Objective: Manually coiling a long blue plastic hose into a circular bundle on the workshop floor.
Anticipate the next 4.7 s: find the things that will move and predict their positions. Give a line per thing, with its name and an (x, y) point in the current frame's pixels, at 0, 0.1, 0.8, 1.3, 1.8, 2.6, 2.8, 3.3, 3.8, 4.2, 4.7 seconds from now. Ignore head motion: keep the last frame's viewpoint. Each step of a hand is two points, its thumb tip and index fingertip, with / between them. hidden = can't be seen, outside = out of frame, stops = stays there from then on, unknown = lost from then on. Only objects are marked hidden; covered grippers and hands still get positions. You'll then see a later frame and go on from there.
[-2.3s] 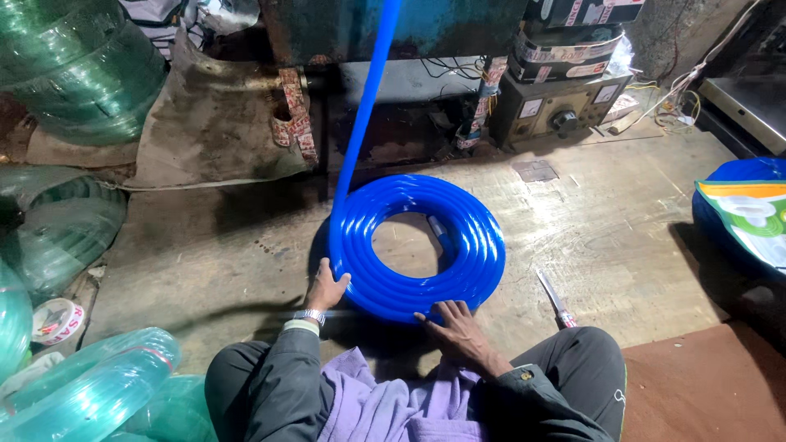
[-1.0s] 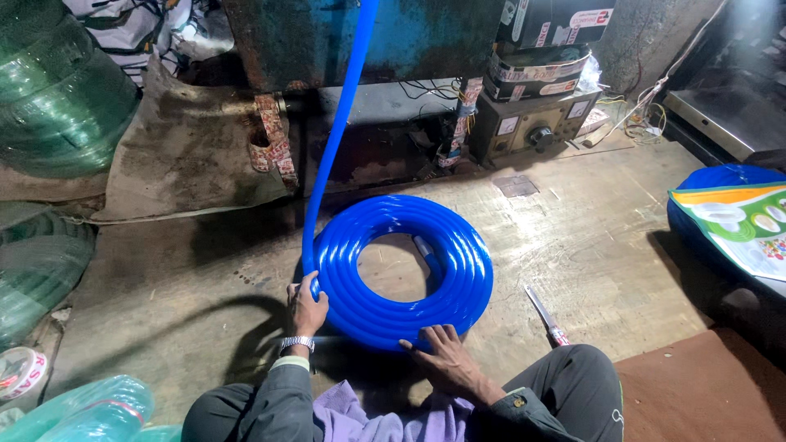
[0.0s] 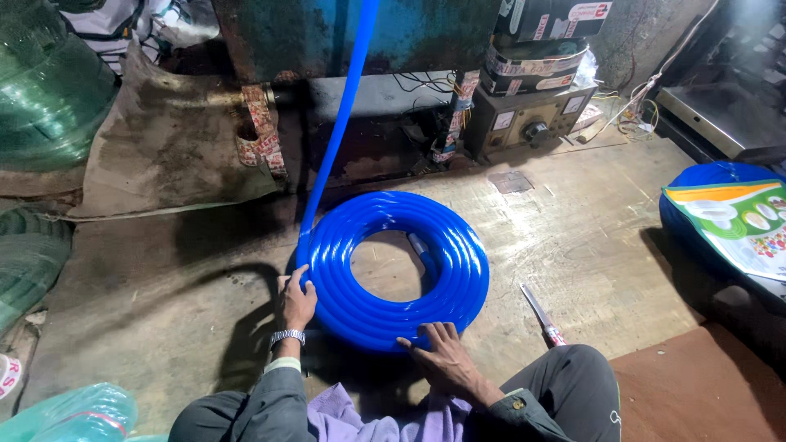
long blue plastic hose: (393, 216) (392, 216) (385, 215) (382, 215) (386, 210) stops
left hand: (308, 281)/(307, 264) (308, 281)/(308, 264) (302, 277)/(306, 258) (303, 274)/(305, 256) (303, 270)/(306, 251) stops
right hand: (418, 359)/(396, 336) (416, 356)/(396, 336) (408, 345)/(399, 328) (392, 231)/(388, 215) (381, 100)/(397, 77) (365, 84)/(372, 73) (389, 127)/(397, 118) (430, 116)/(441, 109) (437, 131)/(447, 122) (430, 151)/(438, 142) (431, 167)/(438, 156)

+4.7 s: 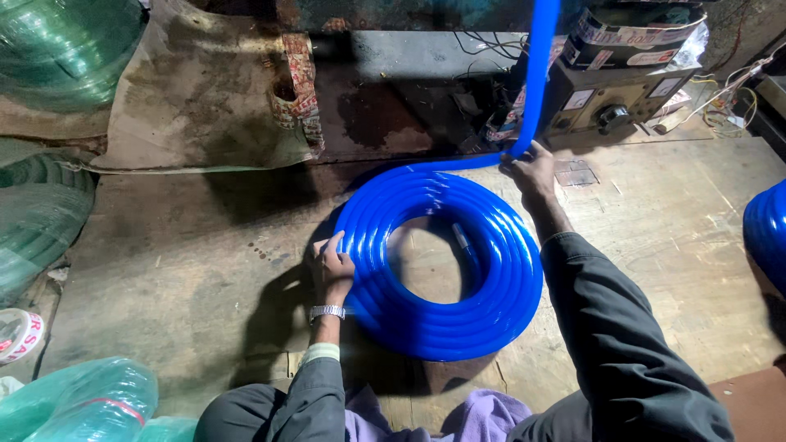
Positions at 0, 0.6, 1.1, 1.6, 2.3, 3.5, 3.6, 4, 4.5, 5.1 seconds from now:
long blue plastic hose: (435, 196) (436, 196) (434, 195) (436, 196) (435, 196) (438, 205) (439, 206) (439, 208) (443, 208) (450, 211)
left hand: (338, 255)/(343, 231) (340, 255)/(343, 231) (339, 255)/(343, 232) (338, 254)/(341, 232) (336, 253)/(342, 232) (341, 272)/(340, 253) (341, 274)/(340, 254) (343, 281)/(339, 261) (349, 292)/(341, 266) (441, 222)/(436, 207)
right hand: (500, 154)/(509, 142) (512, 156)/(523, 139) (509, 163)/(516, 151) (510, 182)/(517, 164) (526, 180)/(533, 173) (549, 229)/(566, 219) (548, 234)/(566, 225) (544, 256)/(561, 246) (538, 269)/(555, 259) (522, 284)/(531, 271)

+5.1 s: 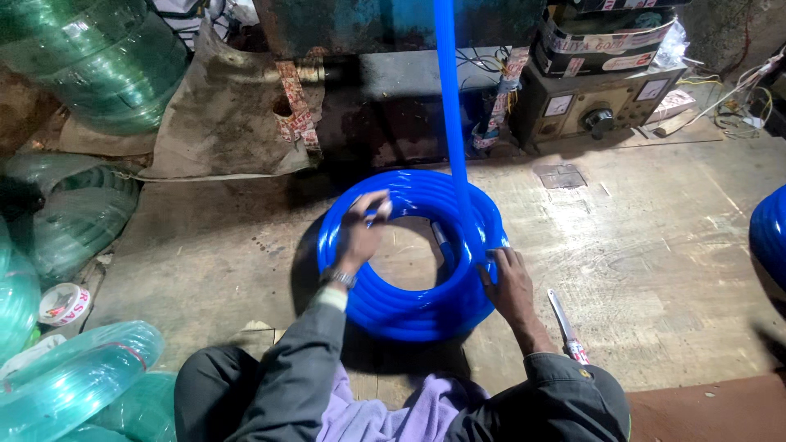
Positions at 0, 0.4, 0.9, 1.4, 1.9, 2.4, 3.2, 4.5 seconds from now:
left hand: (390, 204)/(389, 193) (455, 149)/(437, 131) (425, 198)/(426, 188) (417, 228)/(425, 218) (434, 245)/(443, 234) (431, 253)/(440, 245) (424, 269)/(430, 263) (377, 268)/(378, 267)
right hand: (479, 267)/(485, 254) (476, 274)/(480, 261) (480, 278)/(481, 256) (509, 270)/(500, 250) (523, 243)/(533, 236) (519, 251)/(528, 245) (497, 273)/(512, 257) (491, 279)/(509, 258)

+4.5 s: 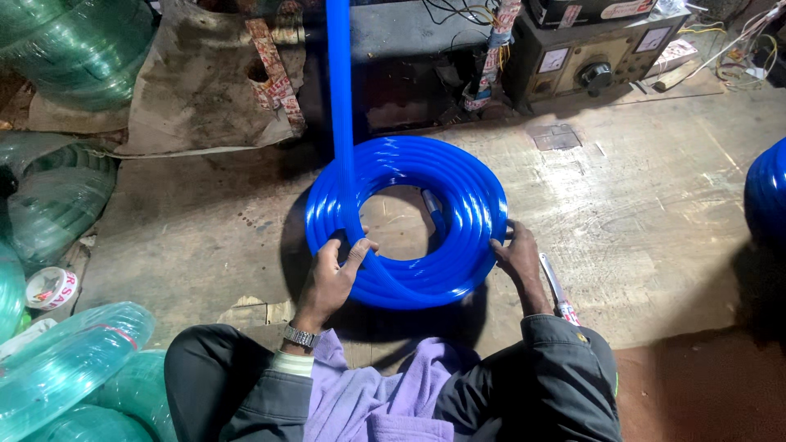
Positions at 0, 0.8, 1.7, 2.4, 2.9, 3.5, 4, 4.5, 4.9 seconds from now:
long blue plastic hose: (404, 168) (403, 167) (392, 166) (388, 167) (391, 167) (387, 168) (392, 168) stops
left hand: (363, 238)/(365, 236) (353, 249)/(351, 249) (347, 253)/(344, 261) (343, 261)/(332, 257) (330, 244)/(317, 238) (320, 232)/(303, 226) (323, 239)/(308, 232) (321, 244)/(304, 227) (322, 234)/(319, 210)
right hand: (483, 244)/(502, 222) (485, 241)/(506, 221) (483, 237)/(506, 217) (436, 304)/(426, 277) (426, 310)/(419, 290) (425, 312)/(418, 294) (423, 312)/(418, 295) (419, 315)/(416, 290) (416, 315)/(415, 289)

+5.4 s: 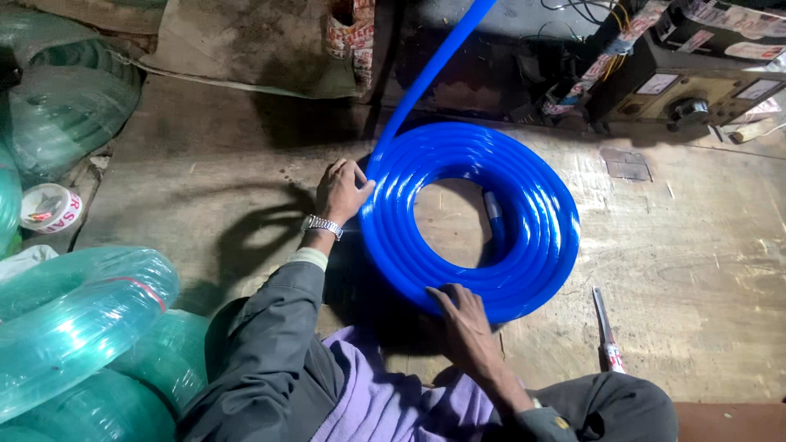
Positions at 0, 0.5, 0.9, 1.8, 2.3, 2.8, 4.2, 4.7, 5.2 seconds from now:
left hand: (371, 183)/(361, 182) (369, 177)/(357, 158) (370, 172)/(362, 160) (371, 177)/(365, 168) (369, 179)/(367, 163) (373, 171)/(378, 155) stops
right hand: (425, 317)/(429, 288) (395, 288)/(394, 263) (395, 286)/(393, 264) (391, 287)/(389, 266) (404, 291)/(398, 261) (523, 59)/(548, 40) (562, 89)/(573, 84) (557, 102)/(569, 97) (548, 114)/(560, 105)

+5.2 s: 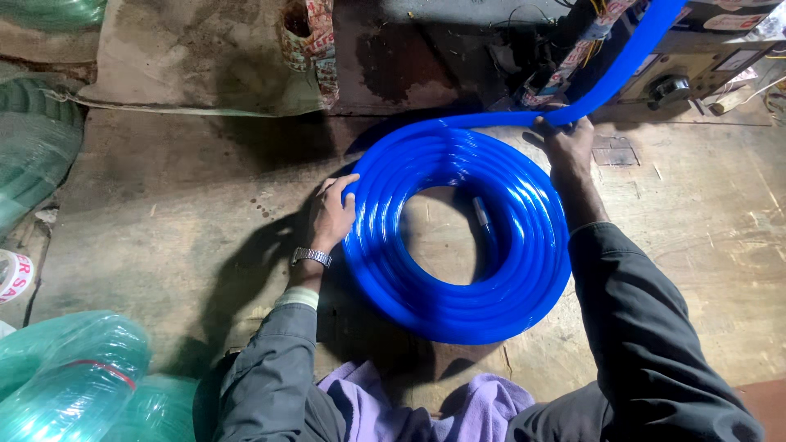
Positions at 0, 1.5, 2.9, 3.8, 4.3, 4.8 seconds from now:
long blue plastic hose: (451, 161) (455, 163) (459, 167) (473, 175) (472, 173) (497, 181)
left hand: (349, 197)/(358, 175) (350, 195)/(359, 176) (347, 197)/(360, 179) (352, 201)/(355, 184) (482, 164)/(482, 149) (675, 154)/(624, 98)
right hand: (535, 118)/(546, 107) (592, 115)/(607, 107) (572, 187)/(600, 181) (592, 204)/(603, 186) (577, 233)/(586, 215) (552, 253)/(566, 237)

